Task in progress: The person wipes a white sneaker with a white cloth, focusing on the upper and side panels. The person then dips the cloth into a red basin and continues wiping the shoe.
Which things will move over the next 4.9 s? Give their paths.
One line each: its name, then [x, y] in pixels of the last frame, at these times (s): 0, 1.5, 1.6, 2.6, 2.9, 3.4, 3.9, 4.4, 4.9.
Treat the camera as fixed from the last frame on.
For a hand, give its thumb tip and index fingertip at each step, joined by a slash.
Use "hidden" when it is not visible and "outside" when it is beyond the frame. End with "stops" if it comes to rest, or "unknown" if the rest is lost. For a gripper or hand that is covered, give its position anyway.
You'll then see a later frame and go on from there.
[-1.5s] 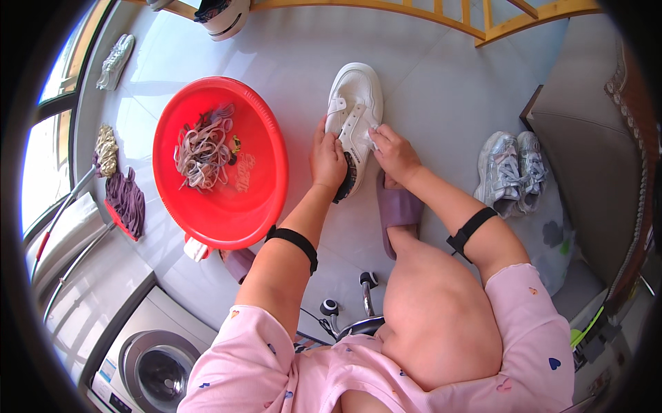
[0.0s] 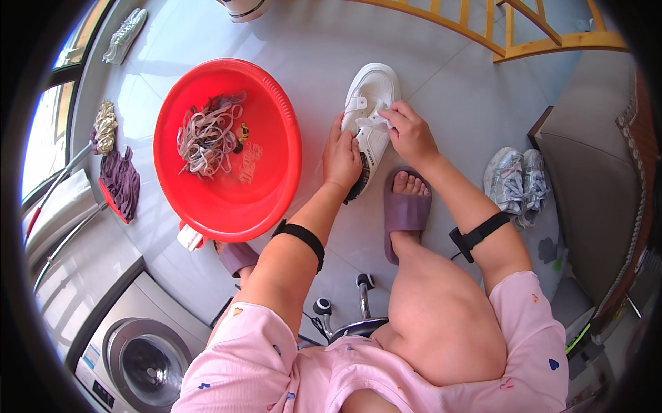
small white cloth: [382, 120] [373, 117] [371, 119] [374, 118] [378, 117] [398, 135] [386, 130] [389, 137] [387, 112]
right hand: [387, 129]/[383, 121] [384, 120]/[384, 118] [383, 121]/[383, 120] [384, 120]/[382, 114] [385, 116]/[386, 115] [411, 141]/[401, 126] [393, 129]/[387, 118] [398, 131]/[389, 122] [392, 108]/[385, 107]

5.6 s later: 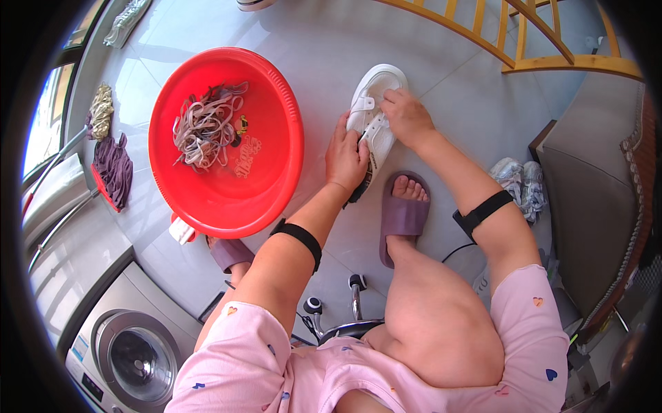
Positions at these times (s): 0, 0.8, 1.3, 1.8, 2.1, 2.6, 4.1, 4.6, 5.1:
small white cloth: [383, 118] [410, 87] [390, 139] [386, 131] [384, 142] [392, 134] [400, 117] [389, 90] [402, 146]
right hand: [386, 113]/[386, 113] [416, 90]/[414, 76] [396, 145]/[391, 131] [390, 136]/[387, 121] [390, 143]/[386, 130] [394, 132]/[393, 118] [398, 129]/[401, 111] [399, 94]/[399, 78] [415, 149]/[410, 132]

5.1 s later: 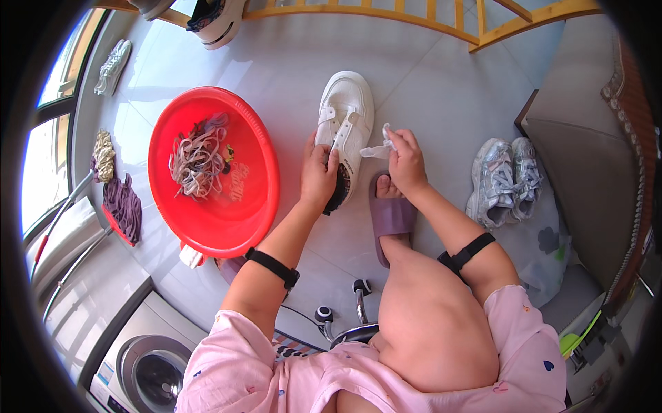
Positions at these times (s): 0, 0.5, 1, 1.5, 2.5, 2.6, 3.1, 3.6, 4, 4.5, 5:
white sneaker: [344, 131] [341, 135] [352, 138] [354, 138] [353, 137] [353, 137] [353, 136] [357, 137] stops
small white cloth: [380, 148] [377, 150] [354, 140] [351, 170] [360, 171] [346, 168] [344, 175] [359, 171] [336, 167] [341, 170] [341, 171]
left hand: [339, 156]/[330, 154] [343, 189]/[330, 185] [336, 189]/[333, 167] [342, 184]/[330, 158] [336, 179]/[328, 160] [336, 180]/[329, 161] [336, 180]/[329, 162] [340, 182]/[331, 161] [342, 182]/[332, 162] stops
right hand: [393, 148]/[385, 132] [389, 145]/[383, 135] [370, 149]/[361, 138] [358, 183]/[349, 175] [354, 190]/[346, 186] [362, 169]/[355, 164] [359, 175]/[355, 172] [355, 188]/[348, 184] [348, 160]/[341, 153] [353, 173]/[343, 163] [345, 166]/[340, 157]

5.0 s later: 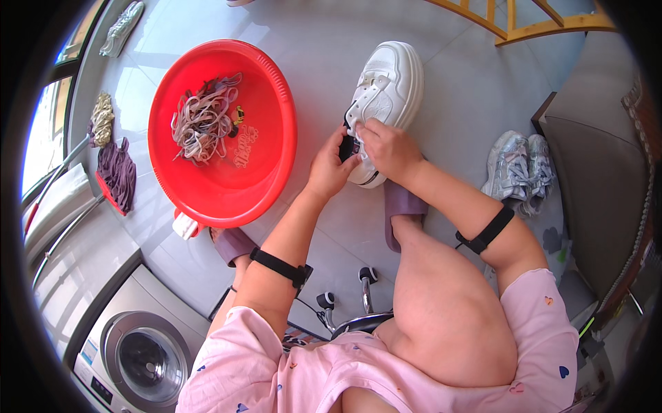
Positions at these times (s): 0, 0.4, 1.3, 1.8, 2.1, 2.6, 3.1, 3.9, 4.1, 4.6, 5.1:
white sneaker: [384, 112] [396, 116] [398, 119] [396, 118] [396, 119] [393, 118] [392, 119] [367, 111] [366, 108] stops
small white cloth: [360, 142] [385, 142] [397, 129] [400, 119] [379, 148] [393, 133] [399, 102] [374, 98] [350, 133] [333, 150] [347, 135]
left hand: [361, 158]/[349, 130] [372, 164]/[362, 130] [374, 163]/[368, 124] [370, 161]/[358, 118] [372, 161]/[358, 119] [370, 159]/[354, 116] [367, 164]/[353, 142] [357, 181]/[322, 133] [355, 178]/[319, 131] [357, 179]/[322, 134] [361, 181]/[324, 137]
right hand: [365, 137]/[361, 128] [386, 140]/[379, 128] [407, 133]/[397, 122] [398, 129]/[395, 125] [389, 148]/[384, 143] [397, 142]/[390, 132] [410, 108]/[402, 98] [388, 106]/[380, 98] [360, 141]/[354, 133] [348, 153]/[344, 149] [354, 153]/[355, 151]

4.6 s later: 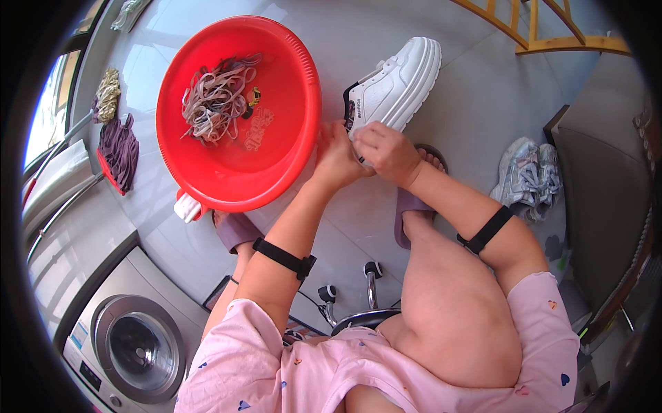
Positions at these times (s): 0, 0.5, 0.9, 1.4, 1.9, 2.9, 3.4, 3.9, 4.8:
small white cloth: [354, 138] [369, 126] [364, 143] [361, 137] [360, 143] [418, 55] [399, 101] [427, 40] [386, 121]
left hand: [372, 172]/[340, 123] [375, 174]/[341, 126] [378, 173]/[346, 128] [381, 173]/[354, 130] [378, 173]/[347, 131] [372, 171]/[342, 130] [374, 173]/[345, 133] [370, 175]/[341, 132] [370, 173]/[342, 127]
right hand: [368, 143]/[365, 139] [374, 144]/[375, 142] [375, 151]/[376, 149] [372, 143]/[368, 138] [373, 143]/[367, 137] [424, 58]/[417, 55] [408, 106]/[399, 105] [436, 39]/[427, 34] [389, 141]/[381, 140]

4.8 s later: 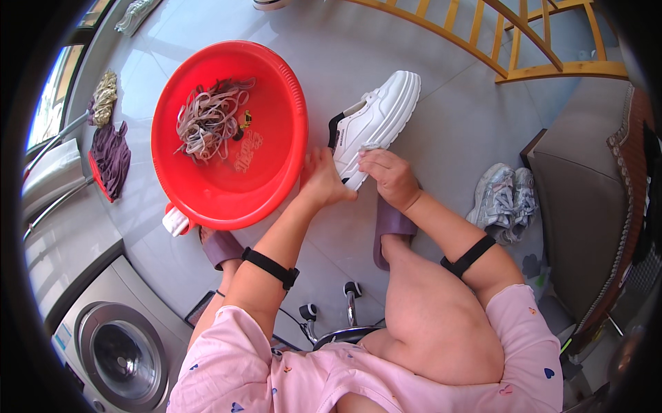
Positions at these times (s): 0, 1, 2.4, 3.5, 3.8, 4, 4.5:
small white cloth: [367, 150] [386, 131] [360, 158] [387, 110] [348, 170] hidden hidden
right hand: [370, 169]/[362, 168] [389, 132]/[384, 128] [373, 160]/[365, 151] [394, 120]/[386, 113] [361, 176]/[351, 172] [390, 130]/[379, 123] [355, 187]/[349, 181]

